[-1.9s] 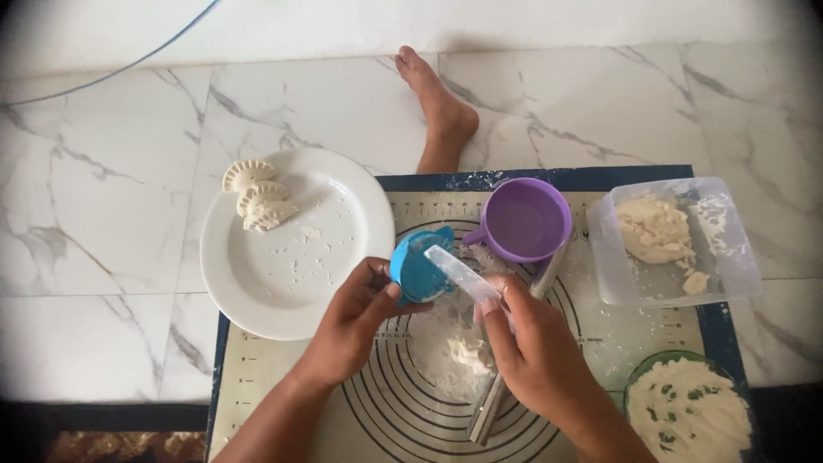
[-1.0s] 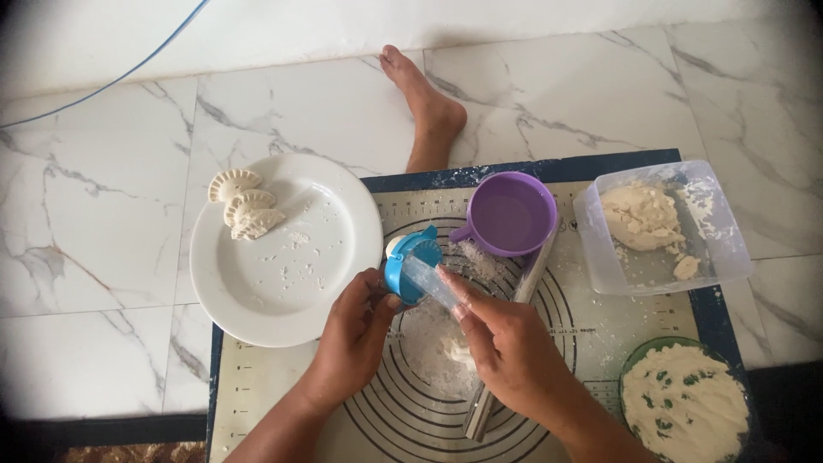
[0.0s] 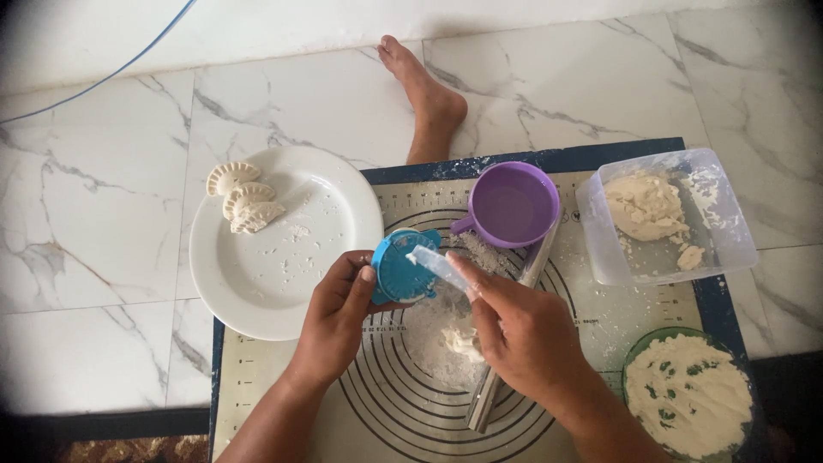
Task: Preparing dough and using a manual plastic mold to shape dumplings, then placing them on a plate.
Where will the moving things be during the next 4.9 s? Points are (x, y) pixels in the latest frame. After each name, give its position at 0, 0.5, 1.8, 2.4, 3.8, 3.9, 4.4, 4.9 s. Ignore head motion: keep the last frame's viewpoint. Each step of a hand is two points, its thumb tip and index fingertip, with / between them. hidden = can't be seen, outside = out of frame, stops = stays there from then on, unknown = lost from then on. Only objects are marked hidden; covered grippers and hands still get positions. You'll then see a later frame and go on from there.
clear plastic knife: (445, 269) (447, 268) (437, 270) (434, 270) (427, 283) (420, 286) (406, 301) (412, 314)
left hand: (366, 270)/(388, 261) (386, 285)/(401, 258) (386, 288)/(395, 256) (388, 287)/(394, 256) (364, 275)/(382, 250) (370, 278)/(388, 252) (381, 279)/(391, 257) (398, 290)/(406, 272)
right hand: (483, 303)/(456, 250) (475, 300)/(456, 251) (458, 301)/(441, 257) (455, 305)/(438, 259) (456, 312)/(433, 266) (450, 316)/(426, 270) (470, 326)/(423, 294) (476, 337)/(430, 306)

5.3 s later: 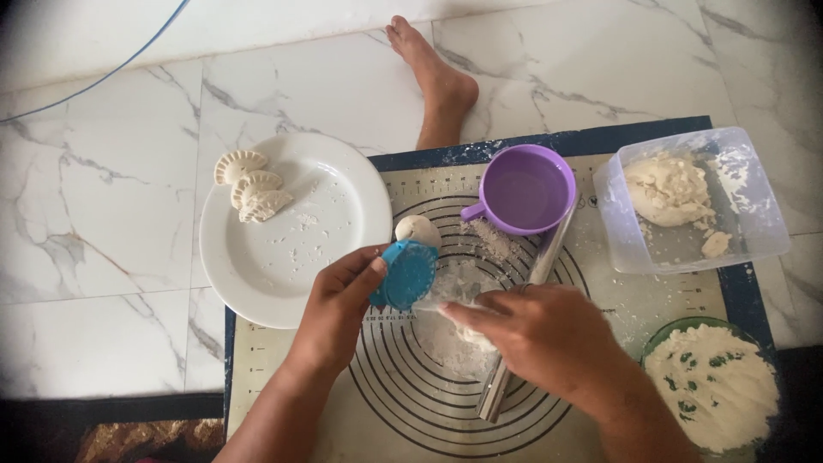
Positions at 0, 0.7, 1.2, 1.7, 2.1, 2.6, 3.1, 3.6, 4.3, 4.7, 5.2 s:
blue plastic dumpling mold: (406, 274) (401, 267) (404, 270) (403, 271) (404, 269) (404, 270) (405, 269) (402, 272) (376, 400) stops
clear plastic knife: (433, 304) (410, 303) (415, 308) (430, 304) (423, 302) (433, 301) (433, 300) (438, 292) (603, 327) stops
small dough scrap: (472, 337) (472, 337) (472, 337) (472, 337) (472, 337) (472, 337) (472, 337) (472, 337) (472, 337) (484, 333) (461, 310)
left hand: (378, 267)/(399, 255) (373, 266)/(391, 251) (380, 266)/(388, 255) (380, 266)/(390, 256) (380, 267)/(390, 254) (381, 270)/(390, 256) (384, 269)/(393, 256) (379, 270)/(391, 257) (403, 347)/(381, 362) (403, 358)/(399, 340) (372, 271)/(374, 266)
right hand: (496, 318)/(450, 299) (469, 323)/(429, 293) (479, 329)/(434, 300) (490, 322)/(449, 298) (479, 314)/(441, 291) (484, 316)/(448, 295) (490, 311)/(445, 292) (492, 311)/(456, 287) (514, 335)/(523, 293) (504, 337)/(491, 307) (484, 320)/(476, 288)

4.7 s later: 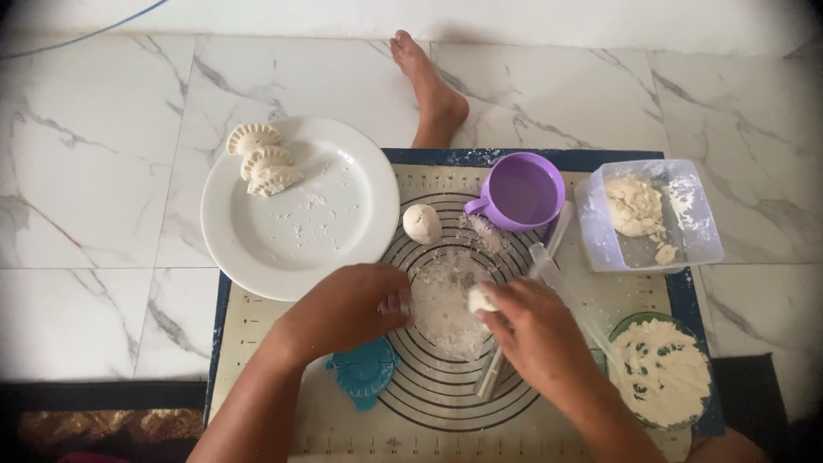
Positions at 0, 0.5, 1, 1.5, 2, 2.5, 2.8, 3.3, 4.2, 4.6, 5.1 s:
round dough ball: (422, 223) (422, 223) (422, 223) (422, 223) (422, 223) (417, 227) (446, 259) (445, 255) (439, 270) (445, 270) (452, 271)
small dough scrap: (481, 298) (460, 281) (428, 259) (405, 279) (433, 270) (424, 277) (424, 277) hidden hidden hidden hidden
left hand: (401, 322)/(397, 307) (388, 237)/(388, 235) (370, 226)/(374, 223) (367, 227)/(373, 225) (367, 226)/(371, 223) (365, 226)/(371, 224) (369, 227)/(375, 225) (372, 229)/(377, 227) (371, 229)/(377, 225) (373, 231)/(381, 229) (374, 234)/(381, 232)
right hand: (485, 312)/(477, 286) (469, 298)/(465, 269) (440, 269)/(440, 258) (425, 286)/(414, 273) (447, 281)/(438, 270) (417, 239)/(417, 218) (448, 258)/(448, 233) (411, 285)/(430, 240) (417, 268)/(442, 257) (412, 292)/(431, 281) (410, 284)/(432, 284)

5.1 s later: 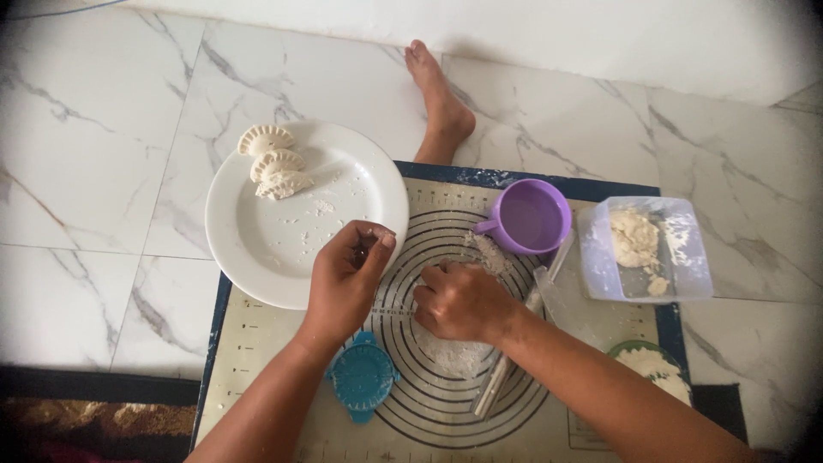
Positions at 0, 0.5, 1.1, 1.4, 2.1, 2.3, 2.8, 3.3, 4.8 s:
round dough ball: (459, 290) (468, 292) (487, 268) (516, 274) (514, 288) (502, 267) (502, 280) (506, 292) (521, 291)
right hand: (413, 296)/(434, 298) (473, 267)/(468, 251) (510, 250)/(470, 237) (519, 262)/(498, 246) (498, 263)/(499, 263) (527, 245)/(487, 225) (505, 257)/(471, 242) (491, 265)/(487, 264) (516, 259)/(485, 260)

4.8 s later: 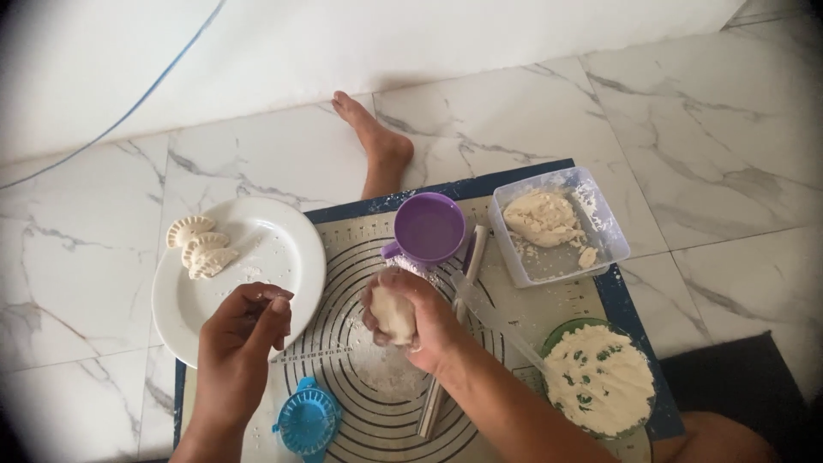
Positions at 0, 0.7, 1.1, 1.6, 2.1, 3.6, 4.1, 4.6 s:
round dough ball: (392, 313) (378, 303) (389, 317) (369, 306) (389, 334) (380, 302) (400, 332) (389, 316)
left hand: (280, 305)/(289, 300) (307, 287)/(313, 283) (309, 286)/(315, 282) (308, 284)/(314, 282) (308, 281)/(315, 278) (300, 278)/(306, 274) stops
right hand: (385, 282)/(370, 289) (380, 275)/(361, 268) (385, 291)/(383, 296) (377, 277)/(360, 270) (378, 308)/(386, 310) (388, 276)/(373, 261) (389, 292)/(395, 300) (390, 286)/(371, 276)

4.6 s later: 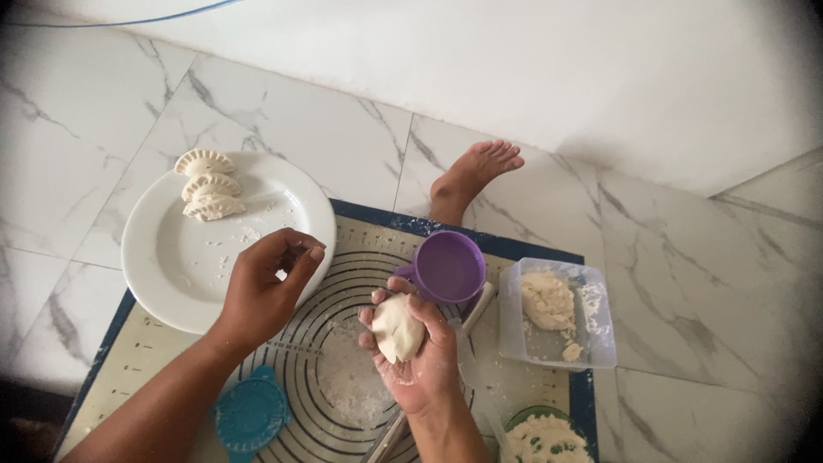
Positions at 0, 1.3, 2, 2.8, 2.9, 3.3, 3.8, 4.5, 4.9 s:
round dough ball: (397, 328) (442, 304) (464, 244) (455, 262) (435, 271) (381, 311) (385, 318) (387, 312) (393, 344)
left hand: (319, 254)/(322, 254) (311, 242)/(322, 242) (312, 248)/(324, 248) (308, 244)/(320, 245) (306, 242)/(318, 242) (302, 237)/(314, 238) (312, 238)/(321, 238) stops
right hand: (411, 301)/(393, 282) (466, 288)/(449, 264) (463, 270)/(471, 224) (450, 278)/(479, 243) (443, 281)/(462, 240) (424, 262)/(386, 273) (408, 277)/(380, 265) (396, 286)/(396, 268) (412, 287)/(402, 325)

